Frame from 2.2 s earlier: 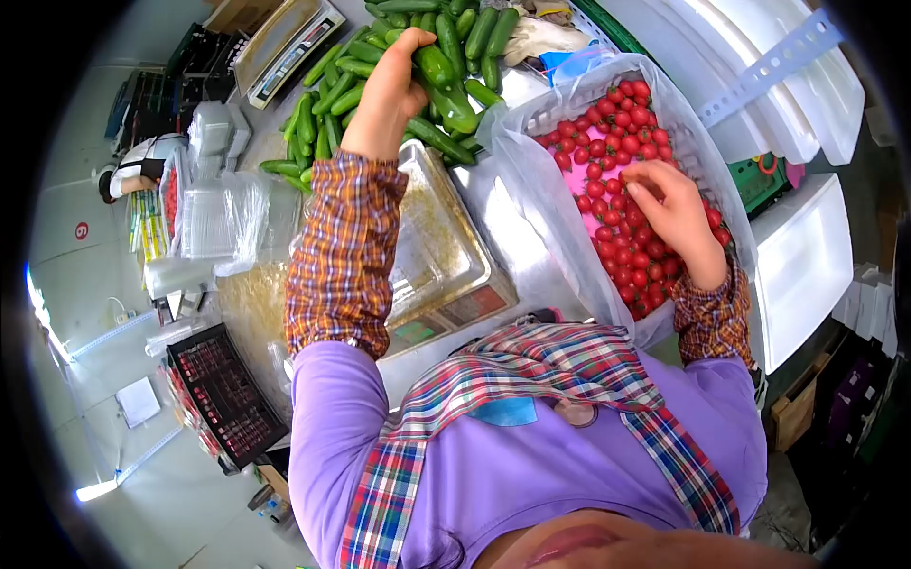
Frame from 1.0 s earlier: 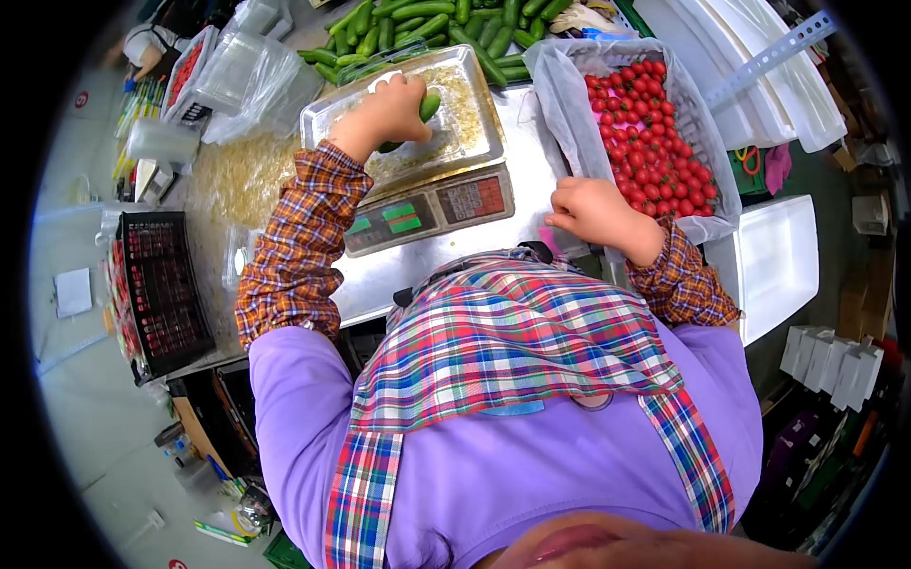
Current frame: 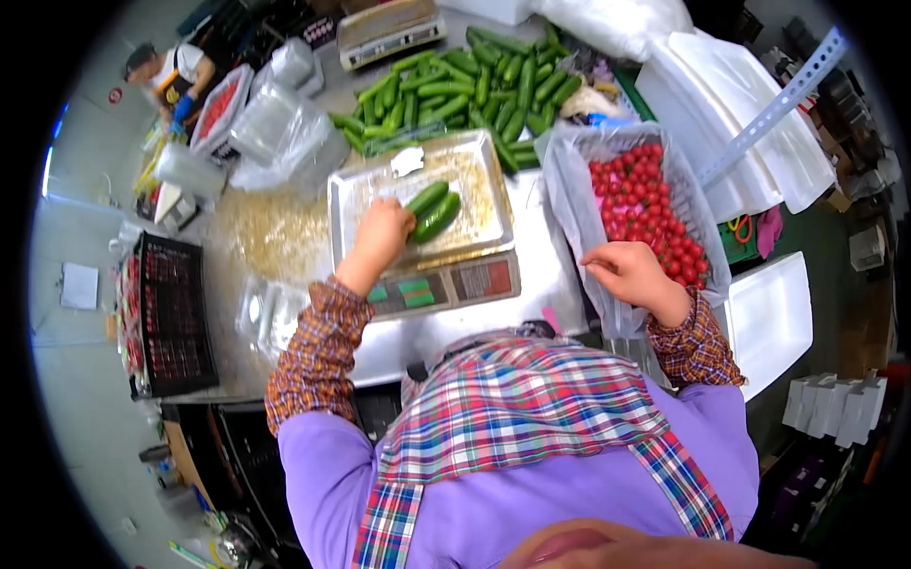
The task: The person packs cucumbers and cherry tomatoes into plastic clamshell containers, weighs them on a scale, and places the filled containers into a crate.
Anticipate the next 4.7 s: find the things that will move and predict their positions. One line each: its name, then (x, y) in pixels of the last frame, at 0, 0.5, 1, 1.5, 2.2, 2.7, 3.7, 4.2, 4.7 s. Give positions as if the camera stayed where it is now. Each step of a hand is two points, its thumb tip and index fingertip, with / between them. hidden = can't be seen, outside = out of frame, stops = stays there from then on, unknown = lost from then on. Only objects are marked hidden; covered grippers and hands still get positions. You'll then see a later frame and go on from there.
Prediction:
left hand: (408, 224)/(408, 224) (525, 354)/(507, 345) (484, 330)/(499, 327) (518, 322)/(523, 310) (534, 317)/(539, 318) (530, 315)/(534, 318) (527, 315)/(530, 317) (439, 205)/(418, 182) (442, 226)/(425, 196)
right hand: (592, 268)/(588, 261) (567, 352)/(544, 312) (594, 271)/(577, 257) (652, 178)/(653, 163) (631, 182)/(634, 160) (619, 193)/(622, 168) (613, 219)/(608, 185) (607, 222)/(605, 191) (592, 215)/(594, 186)

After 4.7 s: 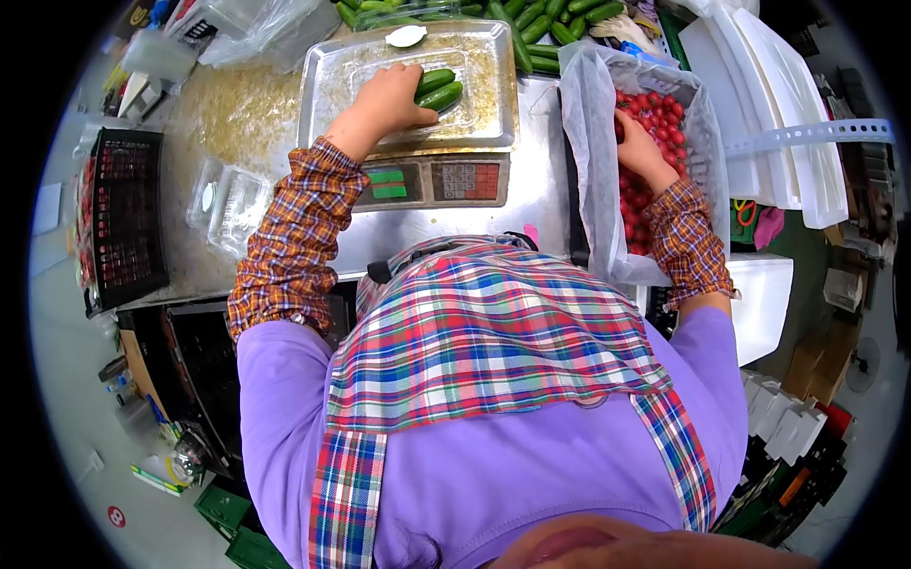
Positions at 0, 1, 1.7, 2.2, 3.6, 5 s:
pair of green cucumbers: (424, 94) (447, 94) stops
handful of cherry tomatoes: hidden (665, 140) (486, 54) (450, 96) stops
left hand: (430, 113)/(416, 77) (440, 91)/(435, 61) (437, 47)/(458, 50) (423, 57)/(431, 45) (439, 90)/(435, 86) (324, 109)/(327, 106)
right hand: (600, 140)/(610, 112) (664, 127)/(665, 119) (510, 31)/(490, 18) (479, 89)/(493, 62) (628, 175)/(630, 147) (658, 106)/(653, 109)

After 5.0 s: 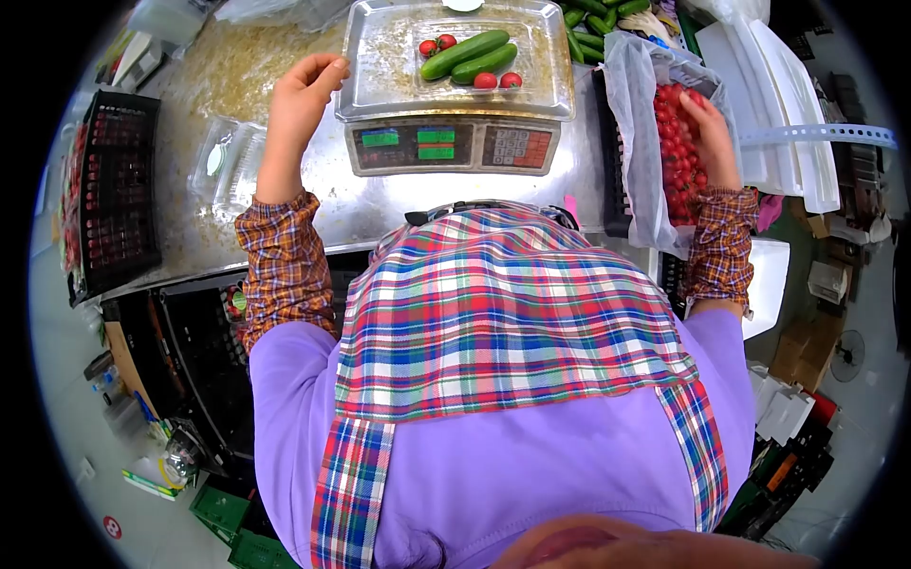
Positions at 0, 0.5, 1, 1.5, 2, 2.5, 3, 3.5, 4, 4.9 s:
handful of cherry tomatoes: (693, 105) (463, 42) (467, 62) (467, 62) (467, 62) (467, 62) (467, 62) (467, 62) hidden hidden
handful of cherry tomatoes: hidden hidden hidden hidden hidden hidden (693, 145) (584, 47) (493, 29) hidden
left hand: (342, 64)/(344, 62) (370, 65)/(372, 62) (375, 73)/(374, 67) (314, 99)/(316, 90) (334, 103)/(337, 97) (408, 82)/(403, 74) (433, 75)/(427, 64) (428, 68)/(425, 47) (411, 50)/(407, 33) (311, 60)/(303, 50)
right hand: (683, 93)/(677, 95) (456, 65)/(446, 36) (517, 28)/outside (639, 158)/(636, 147) (636, 178)/(628, 166) (640, 188)/(633, 176) (691, 141)/(687, 127) (584, 43)/(569, 30) (485, 23)/(472, 8) (660, 175)/(664, 166)

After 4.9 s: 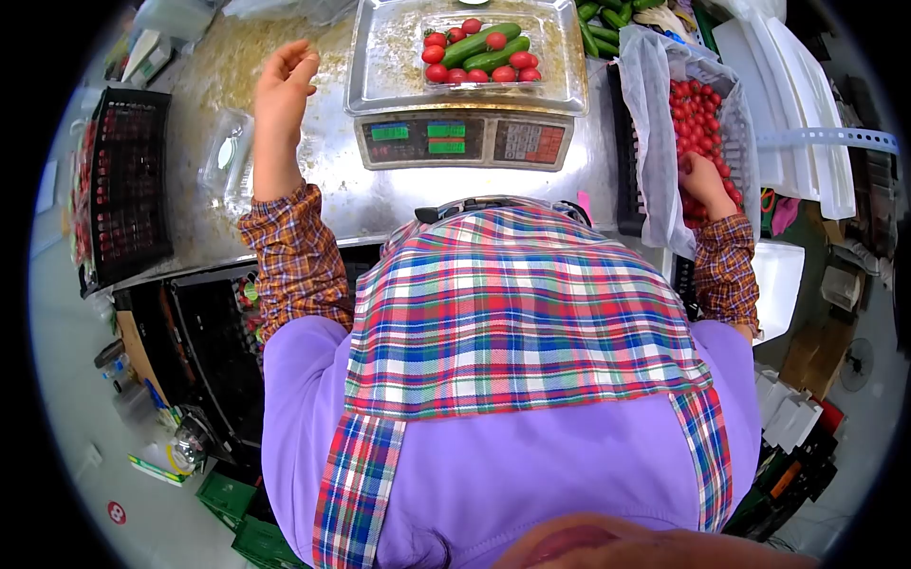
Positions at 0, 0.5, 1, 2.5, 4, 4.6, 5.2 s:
single red cherry tomato: hidden (676, 93) (532, 28) (532, 28) (532, 28) (532, 28) hidden
left hand: (315, 55)/(307, 45) (357, 47)/(354, 40) (350, 57)/(346, 48) (444, 24)/(439, 4) outside outside (426, 76)/(419, 61)
right hand: (677, 174)/(681, 165) (677, 89)/(670, 83) (568, 24)/outside (541, 30)/(532, 13) (555, 30)/(560, 16) (529, 64)/(531, 46) (549, 83)/(550, 82)

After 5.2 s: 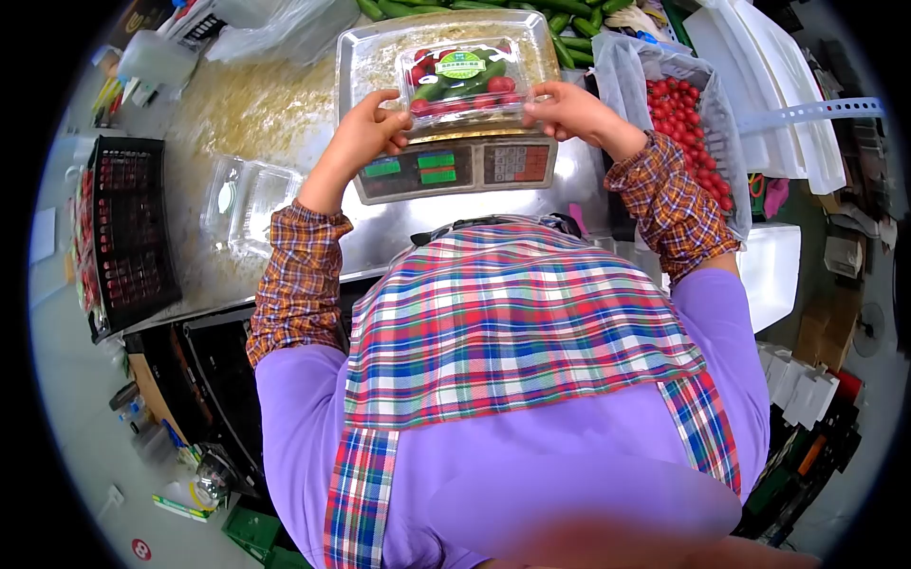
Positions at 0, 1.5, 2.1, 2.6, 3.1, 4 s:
pair of green cucumbers: (458, 78) (475, 73) (269, 320) (346, 378) (364, 368) (351, 367)
clear plastic clamshell container: (461, 78) (475, 73) (272, 310) (349, 376) (363, 367) (349, 365)
left hand: (407, 112)/(399, 96) (452, 81)/(426, 89) (251, 345)/(258, 314) (335, 395)/(345, 388) (362, 386)/(371, 384) (347, 364)/(342, 372)
right hand: (525, 104)/(527, 101) (518, 75)/(524, 52) (372, 230)/(331, 196) (467, 162)/(450, 154) (482, 179)/(467, 172) (491, 202)/(479, 196)

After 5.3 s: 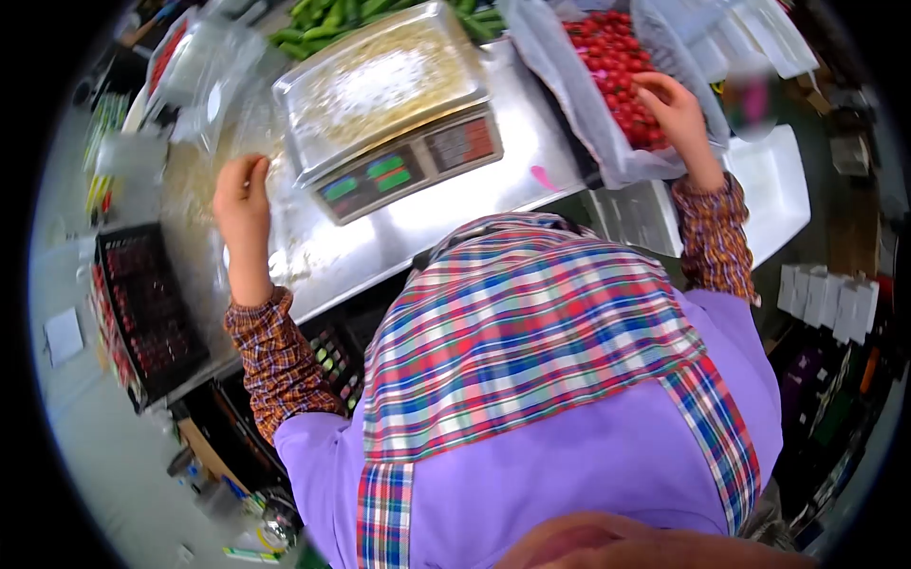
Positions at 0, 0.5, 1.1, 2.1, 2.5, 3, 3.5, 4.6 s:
clear plastic clamshell container: (245, 125) (362, 101) (336, 115) stops
handful of cherry tomatoes: hidden hidden hidden hidden hidden (564, 45) (543, 50) (548, 57)
handful of cherry tomatoes: hidden hidden hidden hidden hidden (614, 76) (565, 74) (610, 54)
left hand: (264, 162)/(261, 161) (391, 149)/(376, 126) (544, 82)/(539, 68) (556, 117)/(556, 98) (567, 108)/(559, 95) (566, 22)/(580, 36) (553, 65)/(549, 62) (551, 31)/(569, 44)
right hand: (640, 91)/(635, 80) (609, 69)/(605, 58) (573, 59)/(567, 42) (579, 98)/(576, 91) (579, 86)/(575, 78) (605, 37)/(594, 51) (565, 77)/(575, 72) (616, 30)/(582, 23)

